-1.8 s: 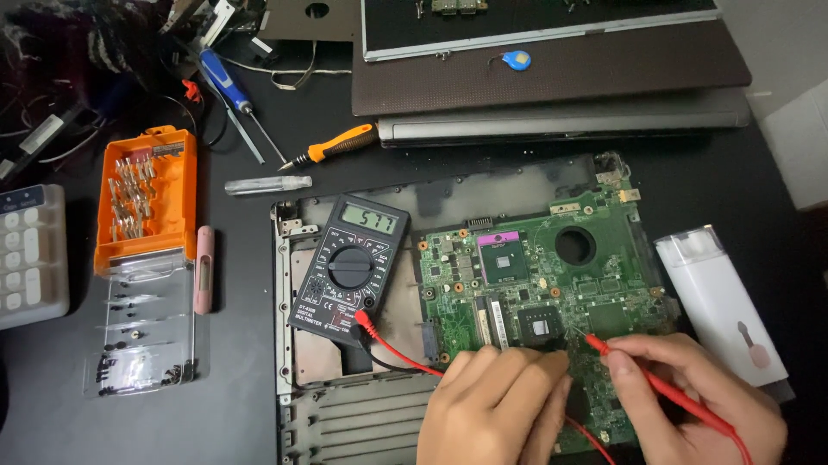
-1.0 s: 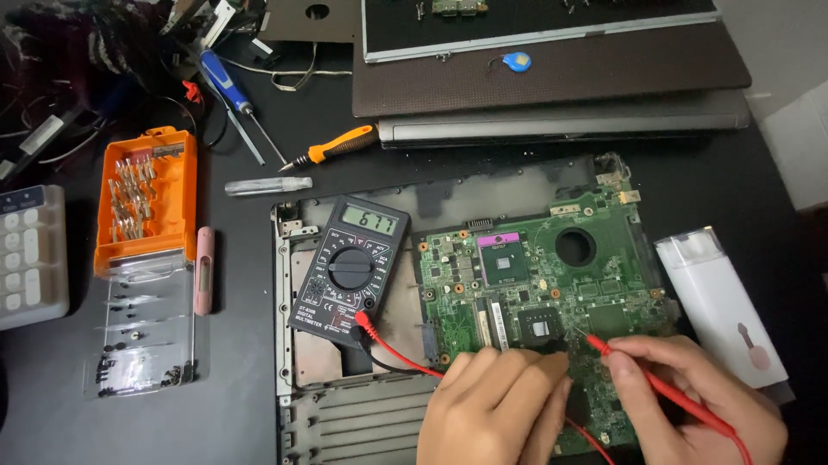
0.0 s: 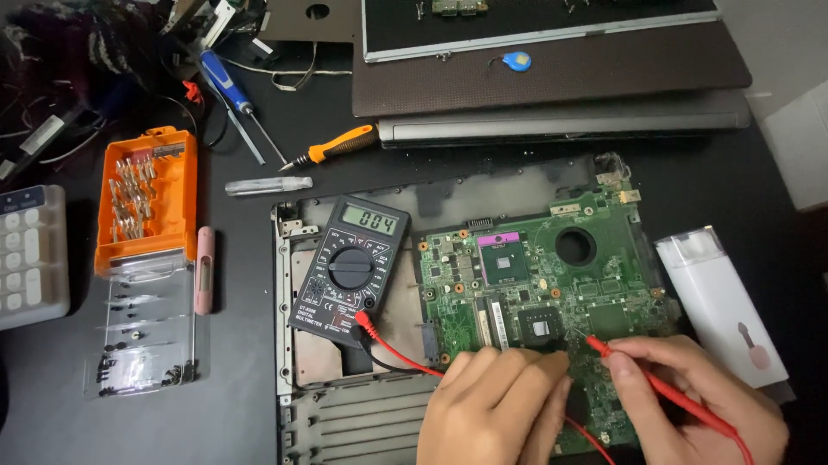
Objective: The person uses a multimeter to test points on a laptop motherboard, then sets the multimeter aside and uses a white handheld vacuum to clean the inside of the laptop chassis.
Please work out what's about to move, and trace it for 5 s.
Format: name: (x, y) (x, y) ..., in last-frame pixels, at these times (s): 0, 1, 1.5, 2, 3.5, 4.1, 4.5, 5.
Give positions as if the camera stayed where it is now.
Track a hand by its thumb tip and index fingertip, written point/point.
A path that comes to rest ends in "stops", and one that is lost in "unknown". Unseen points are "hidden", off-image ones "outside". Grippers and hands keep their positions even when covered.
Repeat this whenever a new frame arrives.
red test probe: (653, 382) (654, 383) (655, 382) (655, 384) (654, 383) (657, 384) (639, 323) (508, 250)
left hand: (567, 375)/(566, 364) (569, 375)/(567, 364) (569, 374)/(568, 363) (567, 372)/(568, 364) (566, 371)/(567, 363) (568, 375)/(574, 367) (598, 409)/(591, 365) (475, 335)/(471, 243)
right hand: (614, 347)/(606, 351) (615, 346)/(611, 353) (616, 344)/(610, 353) (615, 347)/(609, 354) (615, 345)/(610, 352) (625, 350)/(617, 349) (620, 379)/(585, 319) (477, 345)/(474, 235)

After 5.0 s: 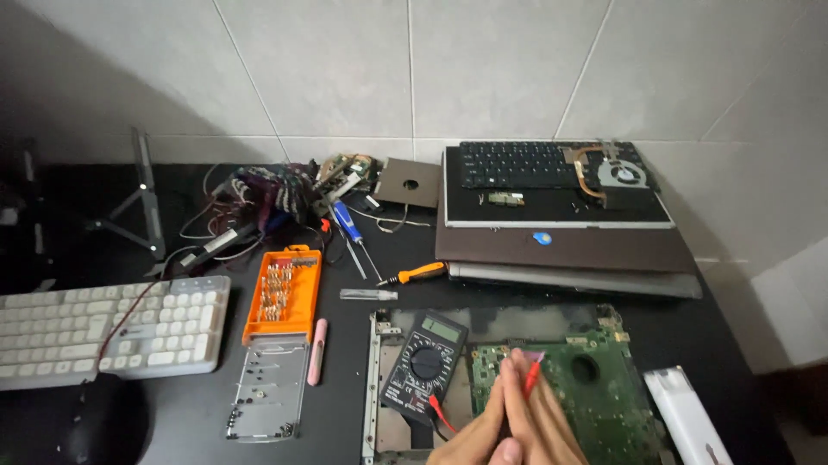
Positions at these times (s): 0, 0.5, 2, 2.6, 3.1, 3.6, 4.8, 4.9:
black digital multimeter: (426, 366) (426, 366) (275, 154) (325, 175) (323, 184) stops
red test probe: (532, 376) (504, 386) (350, 118) (375, 179) (375, 198) stops
left hand: (512, 433)/(506, 366) (467, 405)/(429, 331) (300, 170)/(262, 158) (339, 196)/(319, 188) (363, 214)/(338, 178) (482, 415)/(476, 375) (498, 416)/(481, 380) (498, 412)/(480, 380)
right hand: (513, 440)/(510, 363) (486, 437)/(468, 384) (359, 130)/(356, 133) (397, 196)/(362, 177) (474, 258)/(458, 206) outside/(554, 378) outside/(559, 391) outside/(563, 391)

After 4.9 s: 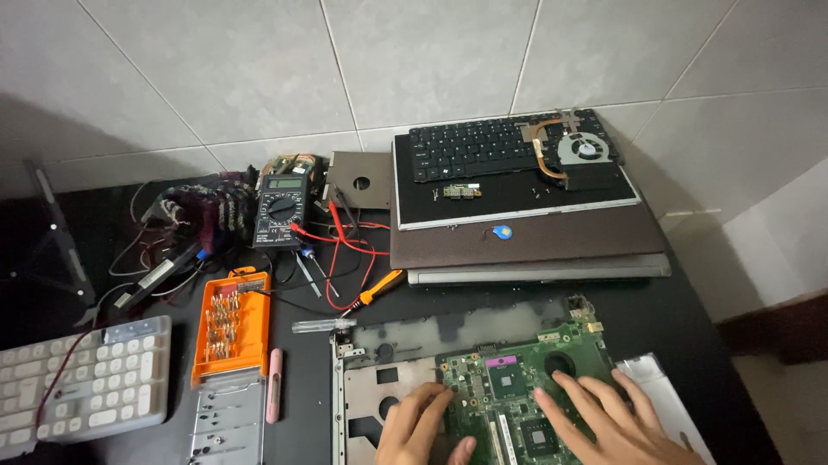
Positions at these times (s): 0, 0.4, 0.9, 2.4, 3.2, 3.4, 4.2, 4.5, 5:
green laptop motherboard: (532, 408) (529, 406) (537, 389) (528, 149) (528, 249) stops
white handheld cleaning tool: (666, 407) (666, 407) (666, 407) (666, 407) (643, 424) (639, 434) outside outside outside
left hand: (475, 427)/(456, 394) (470, 426)/(453, 393) (417, 421)/(421, 371) (445, 405)/(433, 377) (431, 428)/(420, 390) (433, 464)/(431, 428) outside/(376, 439) outside/(377, 436) outside/(377, 434)
right hand: outside/(537, 397) outside/(535, 396) outside/(545, 375) (571, 228)/(531, 148) (632, 444)/(653, 370) (613, 453)/(635, 397) outside/(471, 459) outside outside

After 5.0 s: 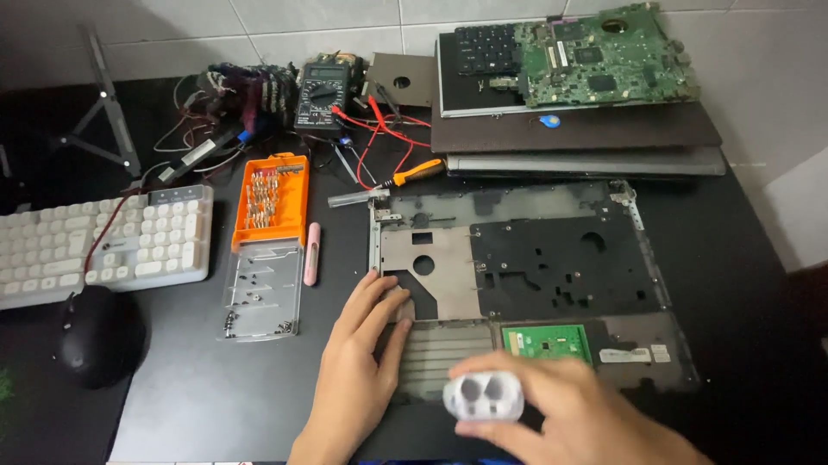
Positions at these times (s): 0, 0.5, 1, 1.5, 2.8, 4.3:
white handheld cleaning tool: (485, 397) (488, 406) (511, 356) (437, 322) (382, 348) (423, 359)
left hand: (403, 322)/(408, 295) (404, 323)/(409, 297) (398, 324)/(405, 305) (461, 348)/(455, 322) (399, 392)/(403, 356) (435, 400)/(435, 352)
right hand: (464, 435)/(458, 387) (503, 426)/(463, 375) (483, 391)/(482, 346) (484, 353)/(478, 293) (483, 402)/(482, 329) (484, 417)/(485, 343)

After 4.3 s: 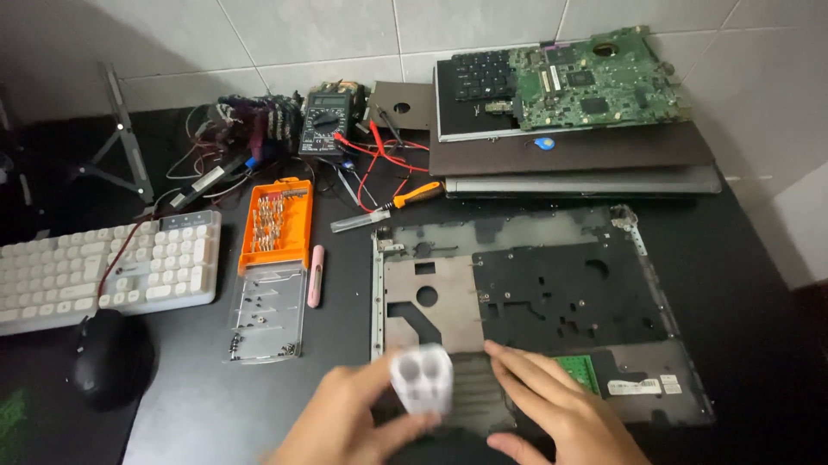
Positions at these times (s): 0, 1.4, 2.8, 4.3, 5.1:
white handheld cleaning tool: (422, 381) (454, 393) (507, 360) (469, 370) (383, 219)
small clear spray bottle: (360, 221) (360, 221) (352, 194) (327, 190) (327, 190)
left hand: (436, 422)/(436, 374) (468, 436)/(470, 384) (356, 210)/(362, 205) (479, 446)/(490, 419) (406, 249)/(400, 237)
right hand: (486, 439)/(486, 364) (495, 458)/(494, 376) (498, 410)/(514, 376) (469, 416)/(468, 389) (484, 412)/(484, 348)

